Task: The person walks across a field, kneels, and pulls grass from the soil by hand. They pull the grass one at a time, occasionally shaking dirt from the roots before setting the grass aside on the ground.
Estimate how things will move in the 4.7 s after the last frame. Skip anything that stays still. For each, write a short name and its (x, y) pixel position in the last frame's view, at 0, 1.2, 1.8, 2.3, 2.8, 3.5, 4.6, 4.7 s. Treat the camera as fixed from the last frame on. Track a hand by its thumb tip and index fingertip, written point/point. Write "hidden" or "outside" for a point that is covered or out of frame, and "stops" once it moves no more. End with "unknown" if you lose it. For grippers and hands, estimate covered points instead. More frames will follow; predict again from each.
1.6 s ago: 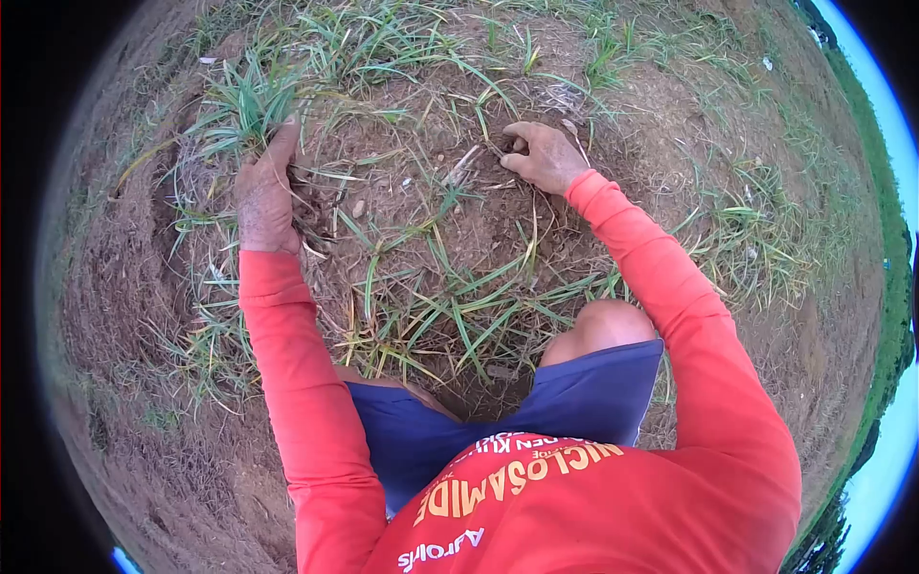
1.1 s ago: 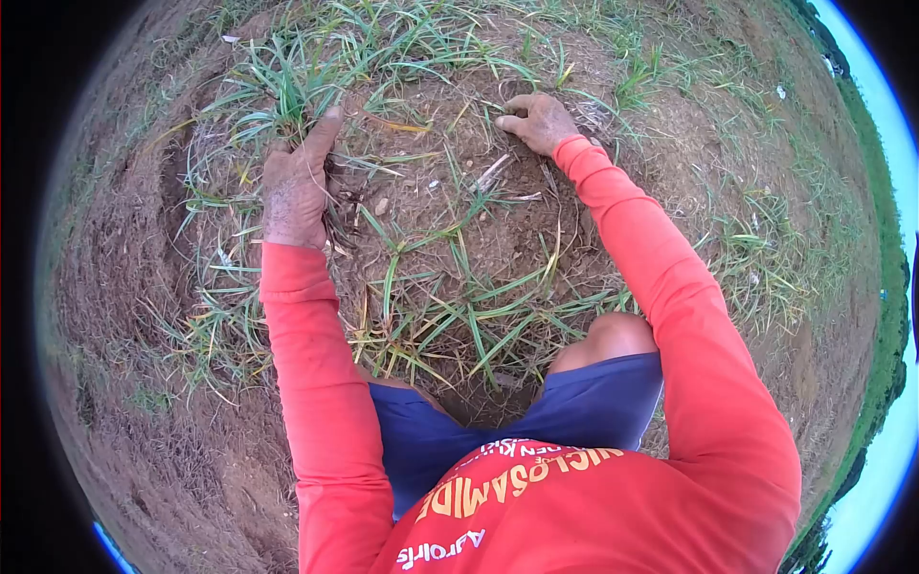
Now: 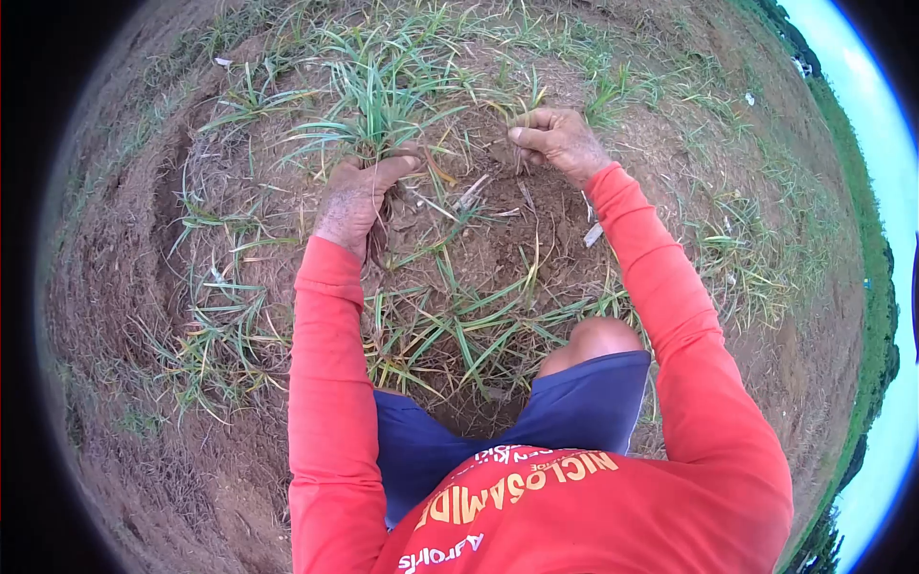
bunch of green grass: (372, 115) (418, 133) (401, 131) (411, 129) (407, 127) (388, 148) (245, 455) (245, 456)
green grass tuft with roots: (603, 95) (617, 84) (615, 82) (616, 82) (653, 64) (458, 183) hidden hidden
left hand: (411, 162)/(409, 163) (441, 178)/(435, 187) (422, 181)/(419, 177) (431, 176)/(429, 185) (433, 172)/(427, 185) (430, 131)/(432, 143) (264, 447)/(259, 452) (262, 448)/(259, 455)
right hand: (511, 138)/(511, 140) (615, 104)/(616, 104) (591, 117)/(591, 113) (607, 114)/(604, 110) (648, 76)/(647, 75) (477, 194)/(459, 172) (486, 159)/(492, 157) (473, 198)/(470, 186)

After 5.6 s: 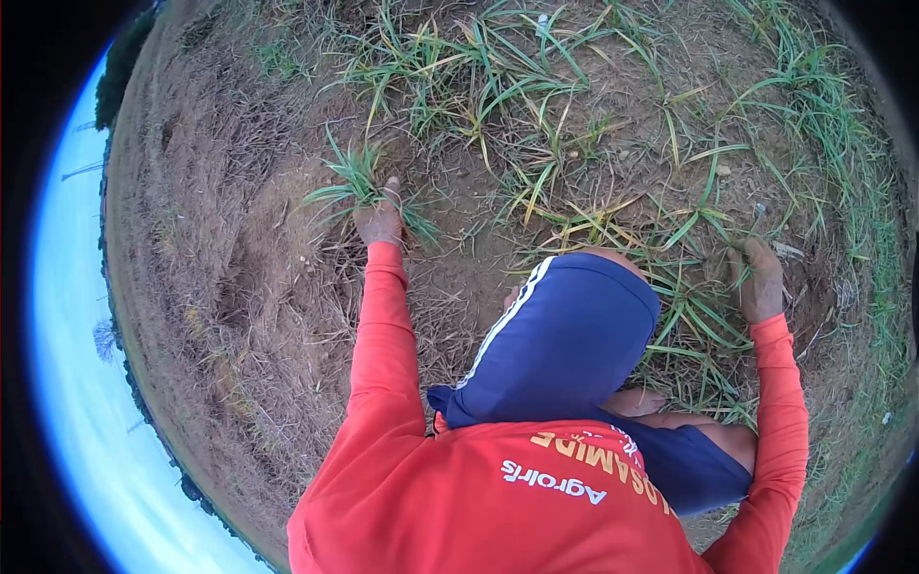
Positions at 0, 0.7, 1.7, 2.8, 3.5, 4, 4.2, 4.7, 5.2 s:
bunch of green grass: (359, 184) (635, 60) (654, 15) (861, 457) (671, 551) (708, 540) stops
left hand: (392, 179)/(386, 188) (607, 97)/(594, 82) (662, 65)/(638, 50) (834, 367)/(828, 350) (830, 264)/(819, 251) (827, 297)/(822, 274) (844, 298)/(844, 270) (839, 290)/(836, 269) (833, 292)/(832, 265)
right hand: (735, 253)/(739, 247) (794, 319)/(797, 314) (790, 324)/(790, 318) (827, 393)/(841, 383) (657, 550)/(655, 558) (770, 458)/(770, 458) (753, 451)/(752, 453) (758, 436)/(748, 445) (769, 475)/(760, 477)

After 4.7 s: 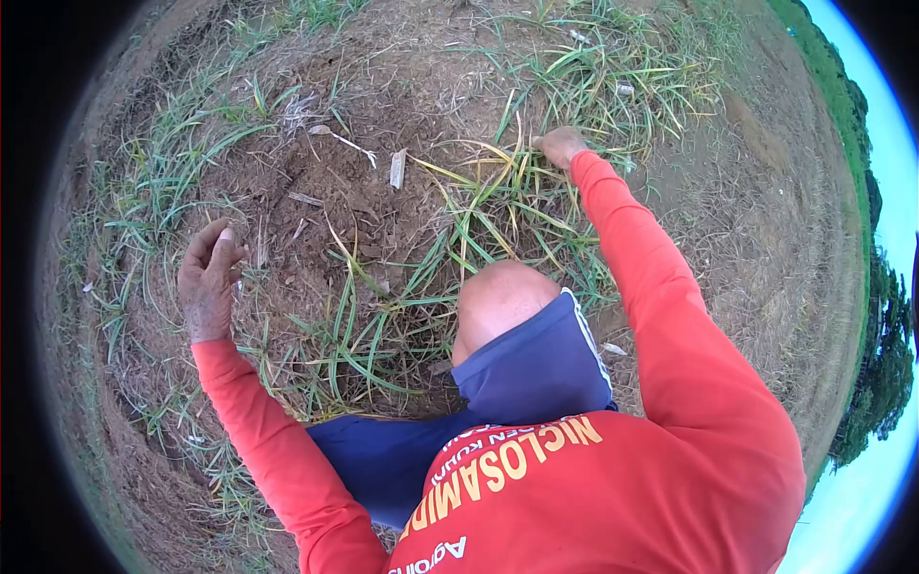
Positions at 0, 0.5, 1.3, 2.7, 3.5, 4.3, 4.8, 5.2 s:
thin yellowish grass tuft: (520, 143) (520, 143) (520, 143) (525, 165) (634, 133) hidden hidden hidden
left hand: (226, 232)/(224, 222) (235, 230)/(228, 220) (228, 245)/(226, 233) (209, 275)/(205, 267) (208, 274)/(206, 265) (182, 304)/(179, 297) (185, 304)/(182, 297) (190, 292)/(188, 285)
right hand: (529, 142)/(550, 146) (570, 123)/(577, 133) (584, 87)/(588, 93) (537, 173)/(539, 174) (617, 143)/(619, 156) (536, 85)/(540, 84) (559, 84)/(560, 82) (549, 75)/(559, 74)

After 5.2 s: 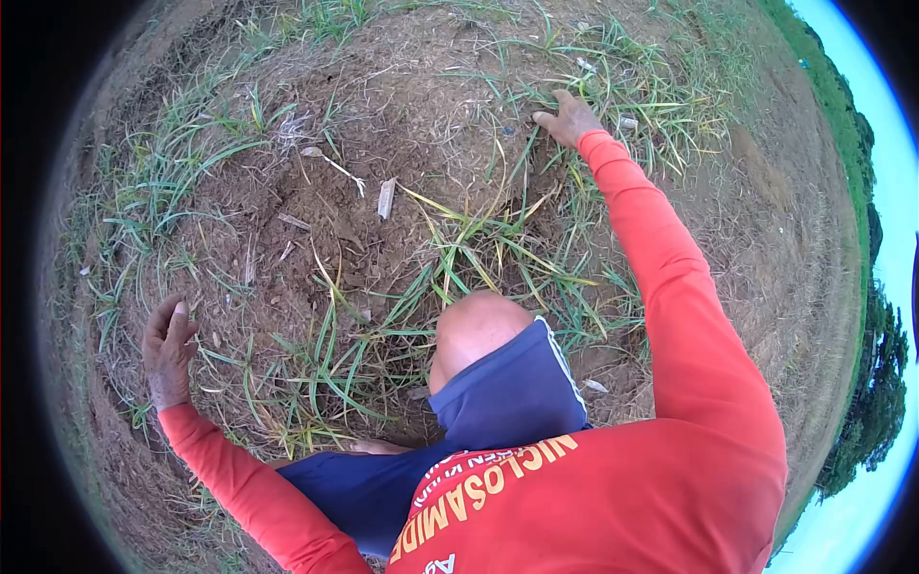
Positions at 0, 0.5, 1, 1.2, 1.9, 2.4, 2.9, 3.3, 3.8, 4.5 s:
grass clump with soil: (600, 95) (578, 92) (593, 84) (583, 81) (568, 83) (615, 72) (615, 72) (613, 63) (622, 67) (596, 69)
left hand: (178, 307)/(177, 297) (176, 318)/(175, 308) (184, 313)/(183, 305) (184, 313)/(183, 306) (175, 331)/(175, 322) (182, 318)/(181, 313) (183, 325)/(184, 321) (186, 319)/(185, 316) stops
right hand: (549, 106)/(560, 105) (562, 117)/(574, 116) (598, 92)/(612, 102) (592, 83)/(604, 93) (555, 92)/(569, 95) (532, 117)/(539, 109) (588, 93)/(590, 90) (594, 102)/(595, 98) (631, 82)/(638, 80) (590, 103)/(593, 105)

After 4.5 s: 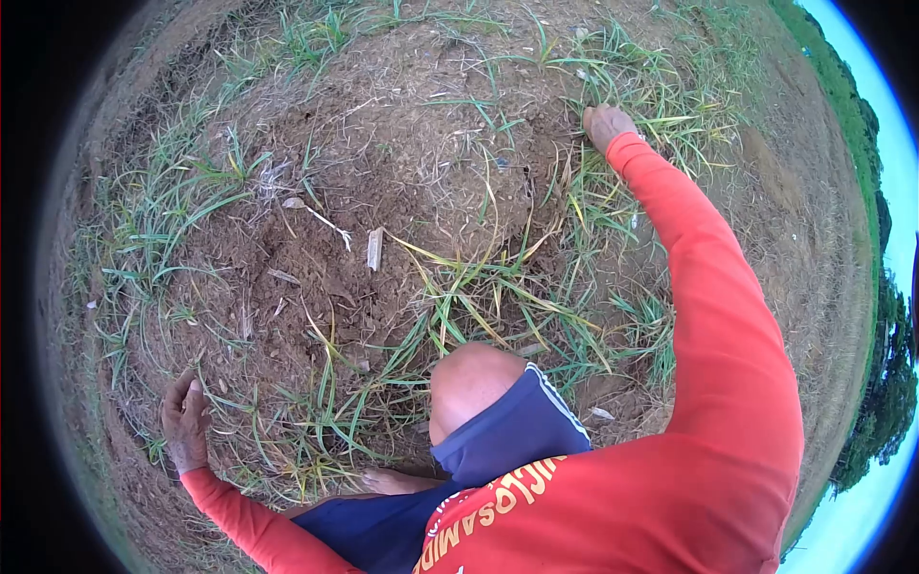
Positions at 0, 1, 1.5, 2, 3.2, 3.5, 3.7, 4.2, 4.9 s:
grass clump with soil: (596, 95) (591, 110) (565, 103) (625, 64) (723, 281) (696, 353) (660, 341) stops
left hand: (194, 383)/(193, 376) (204, 367)/(202, 360) (211, 374)/(209, 369) (216, 370)/(213, 365) (219, 365)/(218, 353) (214, 355)/(214, 346) (185, 355)/(191, 355) (191, 386)/(198, 386) (189, 400)/(194, 399)
right hand: (593, 121)/(596, 122) (600, 135)/(602, 132) (613, 121)/(613, 116) (678, 63)/(679, 56) (704, 233)/(708, 231) (715, 345)/(725, 348) (677, 320)/(684, 317) (499, 287)/(505, 275) (509, 288)/(512, 288)

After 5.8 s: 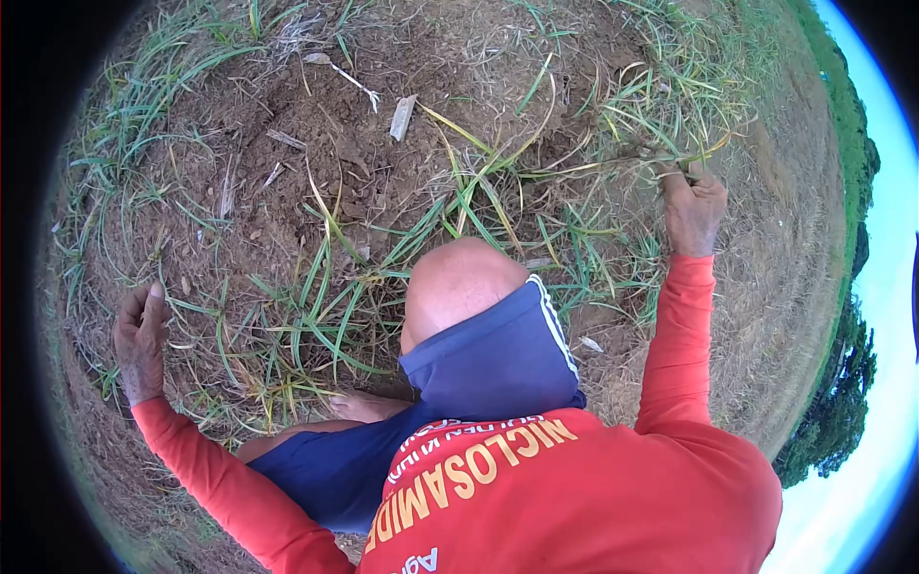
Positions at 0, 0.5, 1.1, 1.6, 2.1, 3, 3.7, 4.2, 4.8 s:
yellow-green grass plant: (478, 172) (478, 172) (478, 172) (478, 172) (478, 172) (488, 169) (489, 166) (578, 143) (629, 116)
left hand: (156, 288)/(160, 294) (167, 257)/(171, 258) (156, 269)/(161, 267) (151, 279)/(154, 275) (148, 287)/(150, 282) (153, 289)/(154, 285) (152, 291)/(154, 291) (154, 302)/(158, 306) (153, 296)/(155, 295)
right hand: (661, 157)/(659, 164) (659, 172)/(655, 179) (511, 136)/(526, 111) (512, 132)/(520, 122) (519, 127)/(525, 131) (499, 188)/(500, 159) (488, 177)/(489, 169) (567, 139)/(566, 137) (600, 115)/(594, 118)

